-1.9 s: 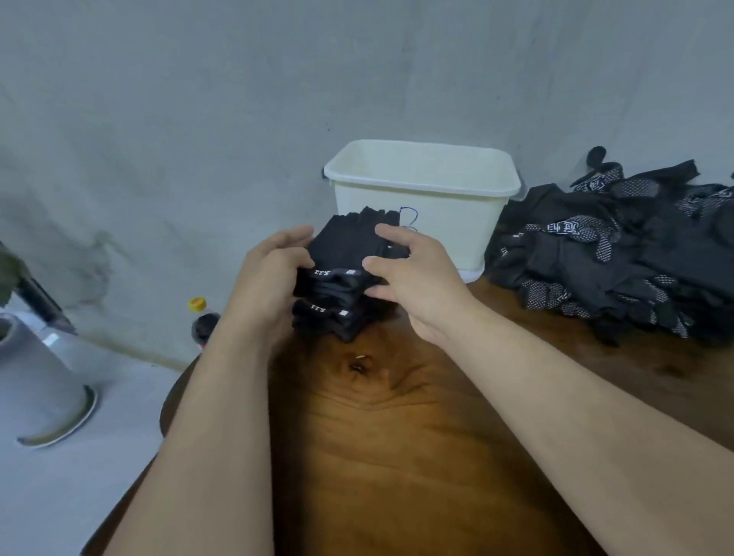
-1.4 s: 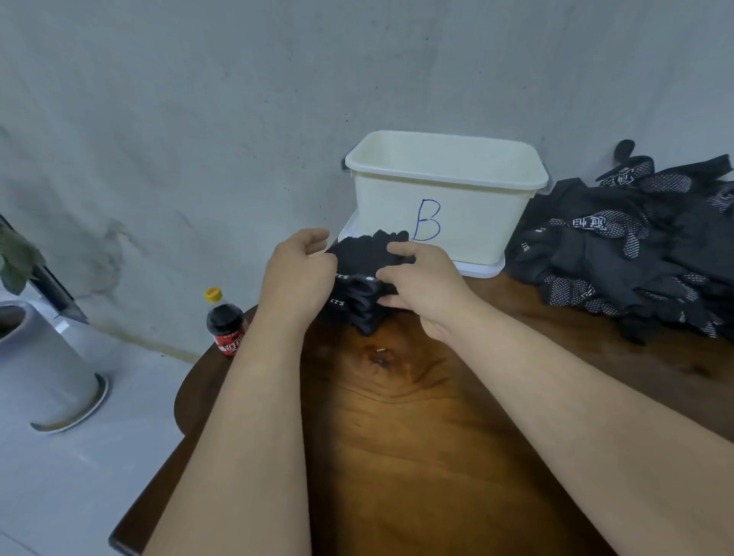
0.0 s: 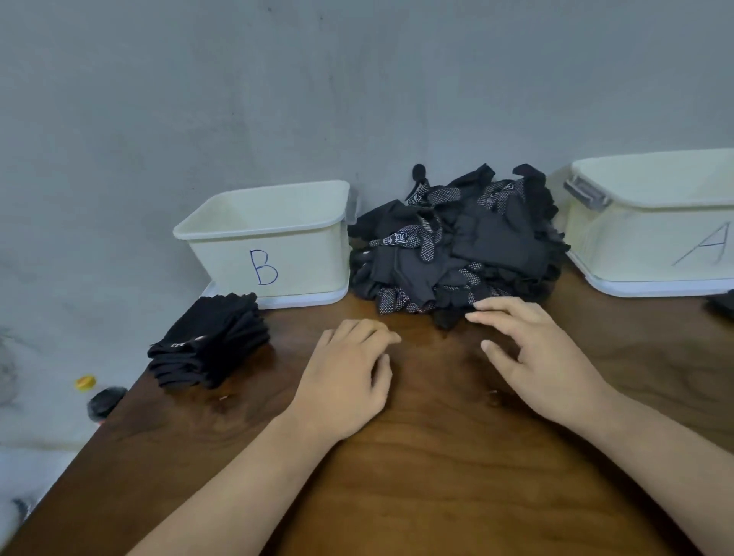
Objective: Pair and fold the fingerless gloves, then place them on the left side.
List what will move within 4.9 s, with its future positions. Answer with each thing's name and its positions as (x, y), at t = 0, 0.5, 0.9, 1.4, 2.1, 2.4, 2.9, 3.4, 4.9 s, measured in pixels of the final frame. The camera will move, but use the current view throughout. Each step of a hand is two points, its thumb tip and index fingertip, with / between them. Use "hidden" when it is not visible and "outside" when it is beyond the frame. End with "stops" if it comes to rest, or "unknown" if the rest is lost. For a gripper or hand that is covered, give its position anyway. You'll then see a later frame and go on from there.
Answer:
black fingerless glove: (415, 276) (415, 276) (427, 277) (470, 350) (485, 400) (495, 402) (481, 410) stops
left hand: (382, 358)/(395, 343) (417, 310)/(431, 278) (410, 286)/(421, 273) (492, 374)/(487, 367) (491, 396)/(498, 375) (511, 407)/(535, 374) (462, 341)/(464, 327) (382, 305)/(386, 296) (378, 307)/(377, 293)
right hand: (483, 344)/(463, 318) (511, 315)/(509, 274) (506, 317)/(510, 272) (528, 310)/(516, 276) (538, 307)/(516, 277) (543, 306)/(517, 277) (542, 305)/(511, 279) (469, 257)/(451, 238) (375, 250)/(378, 237)

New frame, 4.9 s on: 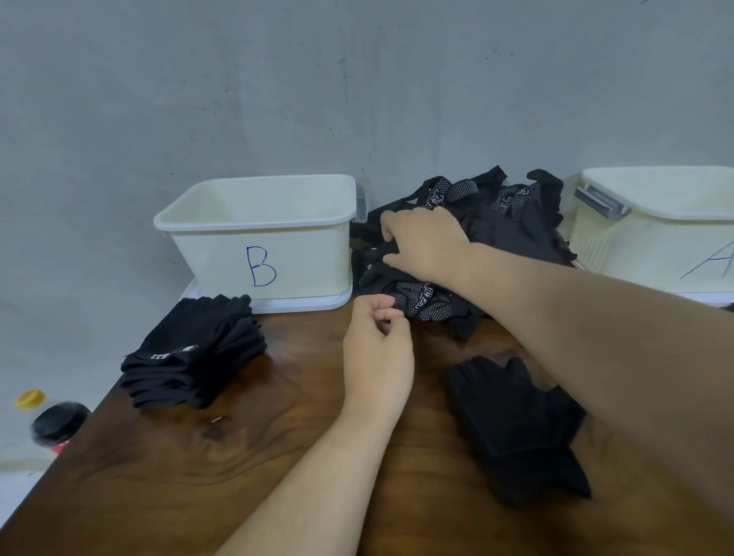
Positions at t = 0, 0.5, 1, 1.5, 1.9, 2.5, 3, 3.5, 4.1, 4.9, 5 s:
black fingerless glove: (419, 250) (426, 194) (483, 150) (480, 281) (482, 361) (493, 378) (522, 394) (534, 347) (495, 286) (506, 327) (504, 353)
left hand: (396, 314)/(396, 299) (396, 314)/(399, 302) (398, 316)/(401, 304) (424, 290)/(443, 288) (469, 317)/(479, 319) (488, 309)/(499, 302) (530, 318)/(530, 332) (544, 381)/(542, 348) (403, 306)/(423, 323) (413, 308)/(432, 322) (414, 308)/(433, 324)
right hand: (385, 252)/(389, 237) (437, 168)/(430, 176) (502, 121)/(501, 129) (515, 237)/(499, 231) (520, 318)/(503, 330) (526, 356)/(516, 326) (542, 330)/(537, 335) (594, 285)/(577, 282) (537, 253)/(521, 244) (546, 311)/(533, 300) (546, 347)/(529, 332)

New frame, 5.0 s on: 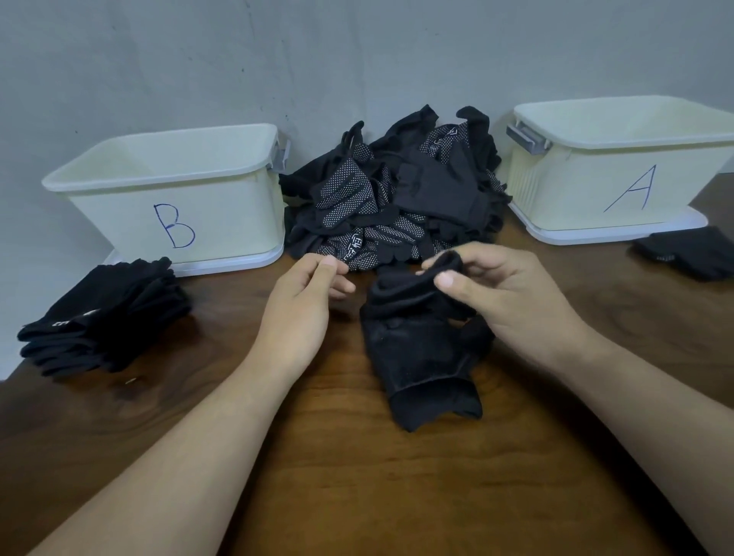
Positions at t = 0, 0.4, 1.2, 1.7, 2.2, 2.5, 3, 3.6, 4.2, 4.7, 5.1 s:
black fingerless glove: (421, 361) (421, 361) (421, 361) (421, 361) (421, 361) (421, 361) (421, 361) (422, 408) (422, 415) (422, 413) hidden
black fingerless glove: (411, 292) (412, 346) (413, 345) (424, 346) (422, 344) (419, 335) (415, 337) (421, 353) (416, 351) (416, 350) (432, 347)
left hand: (327, 256)/(348, 271) (351, 273)/(360, 286) (339, 340)/(351, 304) (352, 358)/(391, 324) (366, 352)/(372, 322) (365, 335)/(366, 308) (373, 314)/(362, 300) (413, 347)/(414, 379) (413, 391)/(397, 387) (411, 395)/(421, 339) (483, 328)/(468, 294)
right hand: (441, 281)/(427, 268) (495, 336)/(469, 303) (466, 351)/(458, 349) (485, 326)/(479, 327) (468, 326)/(451, 325) (419, 387)/(389, 343) (420, 381)/(383, 358) (444, 362)/(412, 346) (442, 379)/(418, 335) (475, 321)/(457, 303) (475, 323)/(488, 332)

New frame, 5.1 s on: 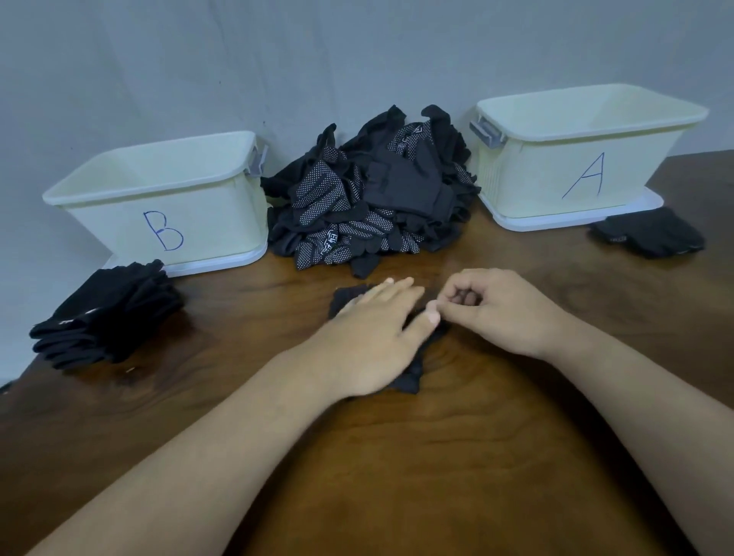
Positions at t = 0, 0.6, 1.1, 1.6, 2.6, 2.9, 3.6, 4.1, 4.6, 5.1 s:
black fingerless glove: hidden hidden hidden hidden (298, 324) (138, 300) hidden hidden hidden hidden
black fingerless glove: (396, 329) (403, 335) (400, 332) (383, 313) (299, 259) (135, 231) (70, 263) (93, 275) (79, 275) (76, 282)
left hand: (433, 310)/(427, 281) (429, 355)/(401, 288) (442, 362)/(392, 283) (417, 325)/(366, 256) (284, 301)/(269, 228) (116, 276)/(103, 200) (21, 284)/(17, 251) (51, 306)/(55, 273) (17, 273)/(40, 254) (76, 293)/(97, 294)
right hand: (431, 305)/(443, 314) (434, 310)/(435, 309) (402, 322)/(405, 323) (405, 299)/(391, 294) (313, 295)/(315, 225) (165, 247)/(166, 197) (79, 267)/(113, 240) (108, 287)/(135, 255) (172, 279)/(172, 264) (140, 322)/(139, 295)

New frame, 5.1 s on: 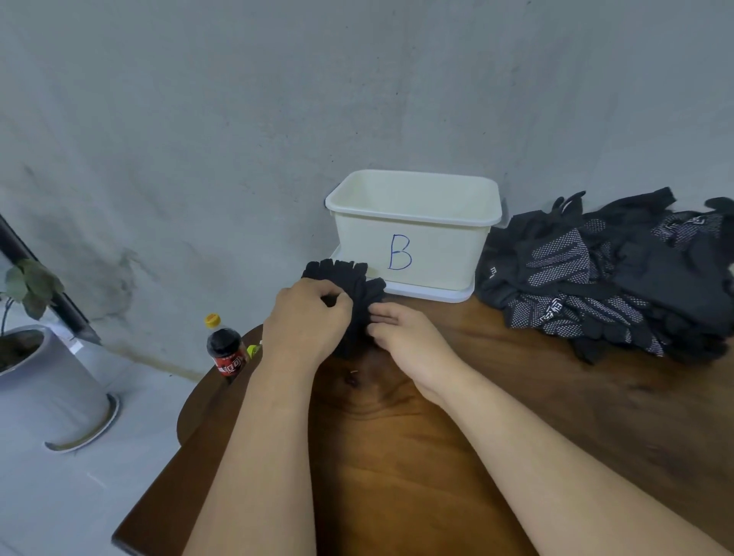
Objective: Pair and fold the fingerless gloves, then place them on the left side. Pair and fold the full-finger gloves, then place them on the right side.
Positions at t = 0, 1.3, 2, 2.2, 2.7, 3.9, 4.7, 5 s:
black full-finger glove with white dots: (559, 258) (559, 258) (593, 267) (600, 273) (651, 423) (630, 460) (628, 459) (628, 465)
left hand: (341, 291)/(348, 296) (603, 337)/(581, 357) (602, 275)/(590, 265) (627, 312)/(626, 293) (665, 428)/(662, 423) (635, 441)/(627, 422) (648, 520)/(616, 390) (647, 504)/(605, 373)
right hand: (370, 331)/(368, 304) (705, 383)/(700, 338) (696, 377)/(698, 329) (707, 376)/(704, 329) (682, 427)/(676, 415) (649, 451)/(632, 439) (672, 516)/(627, 393) (654, 476)/(617, 388)

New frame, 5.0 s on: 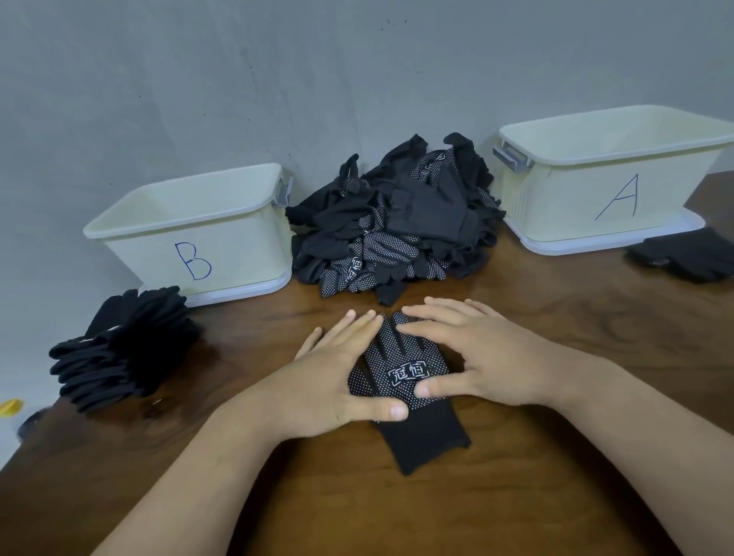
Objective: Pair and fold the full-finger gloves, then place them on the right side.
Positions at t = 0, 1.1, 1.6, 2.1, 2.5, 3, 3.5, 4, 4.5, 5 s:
black full-finger glove with white dots: hidden hidden hidden (334, 217) (334, 217) (343, 207) (353, 198) (333, 190) (342, 275) (321, 269)
plain black glove: (343, 214) (343, 214) (343, 218) (362, 229) (362, 229) (362, 229) (362, 229) (362, 229) hidden hidden
left hand: (407, 413)/(384, 311) (346, 314)/(348, 296) (344, 315)/(344, 293) (341, 315)/(335, 285) (341, 318)/(333, 288) (338, 310)/(329, 286) (339, 310)/(330, 286) (303, 292)/(305, 278) (322, 286)/(277, 243) (303, 271)/(310, 275)
right hand: (414, 386)/(393, 321) (392, 275)/(382, 255) (386, 195)/(380, 172) (406, 195)/(390, 158) (406, 225)/(386, 198) (348, 229)/(315, 201) (361, 174)/(363, 170) (338, 126)/(328, 132) (305, 261)/(289, 235) (329, 234)/(322, 214)

